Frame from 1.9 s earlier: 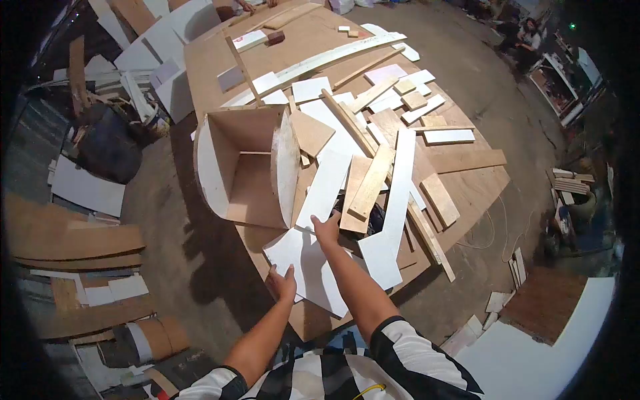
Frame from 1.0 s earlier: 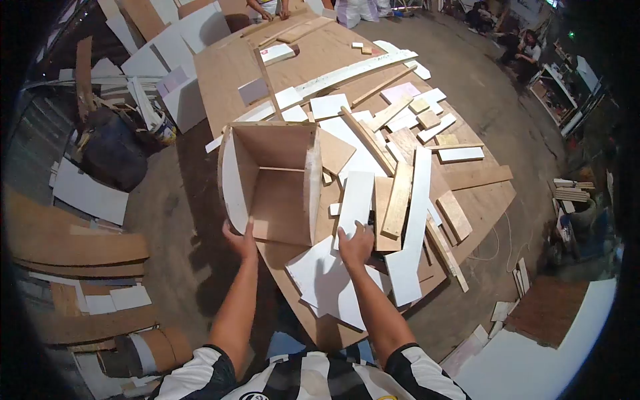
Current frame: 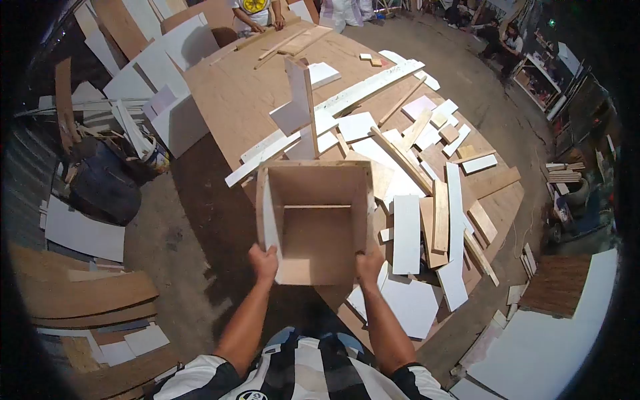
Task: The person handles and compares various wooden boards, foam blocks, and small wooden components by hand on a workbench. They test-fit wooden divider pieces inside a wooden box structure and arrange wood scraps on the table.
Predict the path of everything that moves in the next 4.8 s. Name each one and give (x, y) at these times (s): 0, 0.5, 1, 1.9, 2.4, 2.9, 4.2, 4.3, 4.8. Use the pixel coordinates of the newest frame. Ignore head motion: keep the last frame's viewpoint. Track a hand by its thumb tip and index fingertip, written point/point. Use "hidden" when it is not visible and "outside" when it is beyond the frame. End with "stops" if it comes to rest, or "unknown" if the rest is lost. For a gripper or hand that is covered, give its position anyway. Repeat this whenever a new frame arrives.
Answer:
open wooden box with curved white sides: (316, 220) (225, 187) (215, 110) (231, 95) (236, 102) stops
narrow white rectangular board: (406, 234) (406, 234) (406, 234) (406, 234) (406, 234) (406, 234) (406, 234) (406, 234) (419, 238)
square plywood board: (380, 180) (380, 180) (380, 180) (380, 180) (380, 180) (380, 180) (330, 186) stops
short wooden stick: (343, 146) (343, 146) (343, 146) (343, 146) (343, 146) (343, 146) (343, 146) (354, 166) (353, 170)
left hand: (273, 246)/(264, 249) (194, 224)/(188, 222) (190, 134)/(186, 132) (211, 111)/(208, 112) (236, 140)/(225, 137) (335, 176)/(329, 175) (353, 189)/(350, 189) (361, 177)/(362, 182) (390, 165)/(381, 173)
right hand: (362, 251)/(363, 238) (276, 214)/(283, 185) (244, 126)/(254, 106) (263, 95)/(266, 83) (255, 133)/(263, 115) (352, 185)/(360, 170) (374, 197)/(365, 184) (375, 196)/(367, 182) (392, 195)/(391, 178)

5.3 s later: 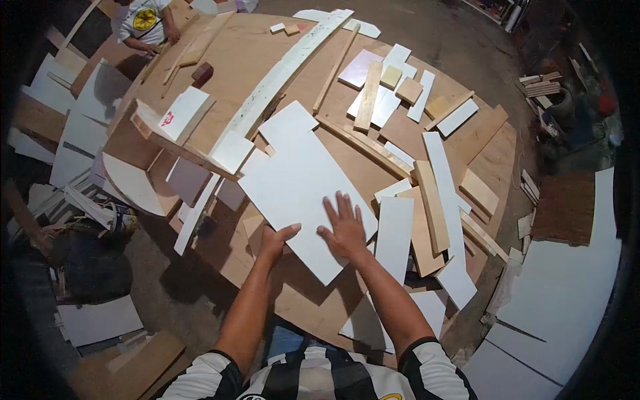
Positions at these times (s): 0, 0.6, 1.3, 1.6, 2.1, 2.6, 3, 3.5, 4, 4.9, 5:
white square panel: (412, 318) (412, 318) (412, 318) (412, 318) (412, 318) (412, 318) (412, 318) (412, 318) (412, 318) (413, 336) (416, 340)
large white rectangular board: (306, 202) (296, 281) (305, 299) (296, 305) (290, 302) (294, 294) (282, 292) (275, 315) (283, 311) (296, 307) (297, 312)
left hand: (297, 225)/(291, 214) (276, 286)/(278, 264) (270, 268)/(273, 275) (273, 264)/(275, 273) (296, 267)/(282, 267) (248, 262)/(255, 265) (206, 266)/(225, 253) (220, 283)/(224, 287) (230, 280)/(222, 270) (245, 277)/(236, 266) (247, 280)/(237, 268)
right hand: (319, 228)/(329, 198) (310, 233)/(328, 206) (365, 275)/(357, 272) (351, 287)/(363, 286) (350, 296)/(354, 300) (356, 300)/(349, 304) (364, 300)/(355, 288) (344, 322)/(337, 309) (359, 312)/(351, 299) (387, 315)/(402, 297) (395, 310)/(406, 298)

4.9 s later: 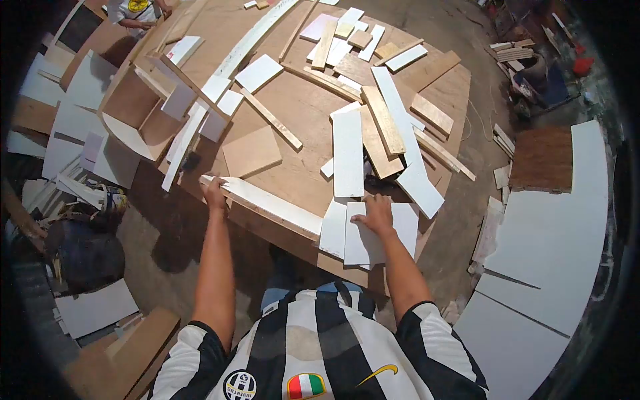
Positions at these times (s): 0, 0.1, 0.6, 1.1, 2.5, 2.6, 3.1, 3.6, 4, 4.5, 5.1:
white square panel: (381, 233) (383, 234) (367, 187) (369, 155) stops
white square panel with scuffed edge: (336, 230) (336, 230) (336, 230) (336, 230) (345, 240) (344, 242) (328, 249) (304, 222) (298, 219) (301, 218) (289, 232)
large white rectangular board: (264, 205) (265, 207) (283, 199) (289, 185) (278, 197) (278, 196) (274, 189) (272, 185) (270, 183) (270, 178) (262, 173)
left hand: (220, 180)/(213, 173) (221, 180)/(214, 171) (257, 154)/(252, 134) (277, 152)/(268, 130) (278, 206)/(267, 187) (275, 204)/(265, 185) (274, 191)/(280, 184) (275, 196)/(281, 186) (263, 191)/(285, 186) (259, 195)/(284, 190) (265, 202)/(267, 189)
right hand: (354, 220)/(367, 203) (360, 213)/(370, 202) (401, 152)/(397, 161) (398, 171)/(410, 172) (368, 245)/(384, 241) (372, 242)/(377, 240) (351, 201)/(358, 199) (271, 178)/(276, 160) (264, 177)/(270, 164) (264, 179)/(270, 160) (279, 178)/(283, 159)

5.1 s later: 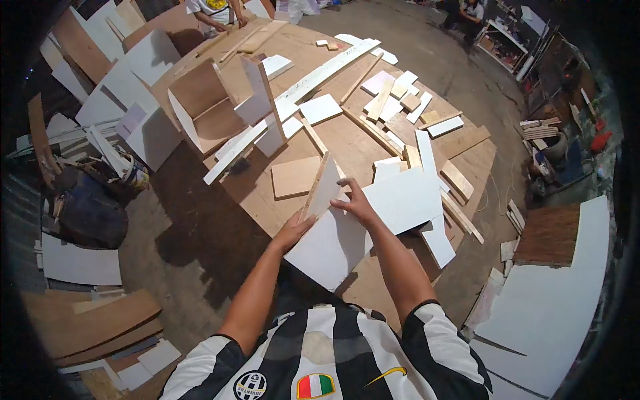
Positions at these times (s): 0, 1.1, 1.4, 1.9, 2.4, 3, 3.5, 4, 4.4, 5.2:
white square panel: (403, 200) (403, 200) (403, 200) (403, 200) (403, 200) (403, 200) (391, 196) (389, 206) (373, 179) (349, 155)
white square panel with scuffed edge: (326, 248) (353, 225) (355, 217) (351, 202) (351, 161) (338, 141) (335, 132) stops
large white rectangular board: (320, 192) (343, 165) (347, 155) (343, 142) (334, 129) (325, 122) stops
small white rectangular panel: (438, 247) (438, 247) (438, 247) (438, 247) (438, 247) (438, 247) (438, 247) (437, 244) (432, 250) (405, 248)
left hand: (316, 216)/(316, 208) (327, 174)/(325, 173) (326, 153)/(327, 155) (325, 135)/(327, 136) (317, 131)/(319, 133) (307, 127)/(309, 132) (364, 169)/(360, 159) (370, 191)/(353, 193) (339, 170)/(340, 181) (337, 179)/(337, 191)
right hand: (332, 200)/(337, 187) (397, 230)/(385, 229) (394, 231)/(385, 233) (386, 226)/(378, 221) (372, 186)/(366, 190) (350, 163)/(352, 167) (369, 173)/(376, 173) (425, 237)/(443, 226) (423, 245)/(448, 240) (398, 233)/(429, 232)

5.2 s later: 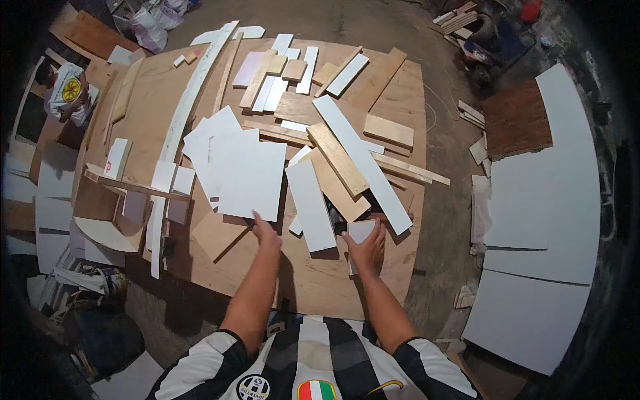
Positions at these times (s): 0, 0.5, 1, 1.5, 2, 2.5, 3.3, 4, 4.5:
narrow white rectangular board: (311, 206) (309, 202) (311, 201) (304, 189) stops
wide tan plywood plank: (335, 188) (334, 184) (341, 185) (300, 178) (269, 162) stops
small wooden block with a white face: (294, 70) (294, 70) (294, 70) (294, 70) (294, 70) (294, 70) (292, 74) (288, 116) (296, 157)
small brown wooden square: (326, 75) (326, 75) (326, 75) (326, 75) (326, 75) (326, 75) (334, 71) (289, 108) (295, 170)
left hand: (254, 210)/(264, 218) (311, 208)/(296, 213) (309, 203)/(294, 205) (298, 183)/(301, 186) (260, 160)/(246, 162) (291, 94)/(279, 83) (298, 81)/(291, 72) (270, 117)/(285, 114) (272, 141)/(268, 139)
right hand: (346, 236)/(379, 219) (341, 219)/(357, 198) (358, 208)/(353, 210) (320, 208)/(318, 208) (280, 149)/(293, 143) (304, 96)/(310, 82) (320, 83)/(324, 74) (295, 109)/(303, 108) (299, 171)/(307, 151)

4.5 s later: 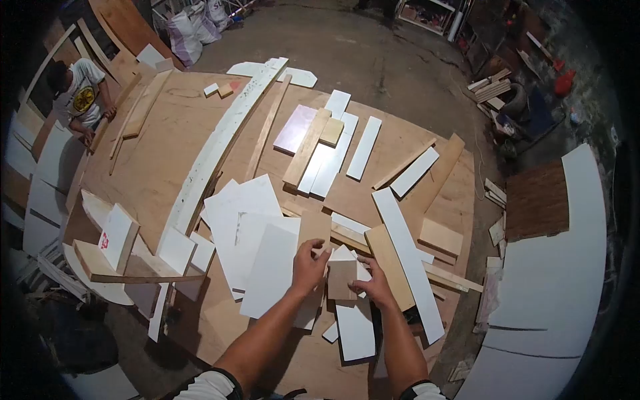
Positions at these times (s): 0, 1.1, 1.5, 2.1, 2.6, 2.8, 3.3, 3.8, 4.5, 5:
square plywood board: (230, 320) (230, 320) (230, 320) (230, 320) (230, 320) (230, 320) (230, 320) (230, 320) (230, 320) (241, 332)
small wooden block with a white face: (342, 258) (341, 264) (341, 264) (341, 264) (341, 264) (355, 289) (334, 360) (336, 367) (335, 373) (335, 373)
small brown wooden square: (343, 280) (339, 282) (339, 282) (338, 282) (340, 318) (339, 339) (313, 382) (298, 394) (298, 394) hidden
small yellowish block: (331, 131) (334, 142) (327, 157) (363, 257) (360, 284) (362, 306) (341, 370) (343, 379) stops
left hand: (326, 248)/(318, 241) (333, 170)/(331, 152) (326, 176)/(320, 157) (335, 280)/(326, 272) (344, 309)/(322, 293) (343, 327)/(321, 312) (312, 359)/(305, 355) (278, 368)/(263, 359) (249, 351)/(241, 334) (243, 359)/(221, 333)
right hand: (350, 284)/(359, 259) (333, 152)/(339, 154) (328, 159)/(337, 157) (370, 262)/(374, 258) (360, 294)/(372, 283) (356, 317)/(368, 305) (337, 379)/(345, 365) (340, 387)/(354, 372) (272, 353)/(283, 339) (264, 335)/(271, 324)

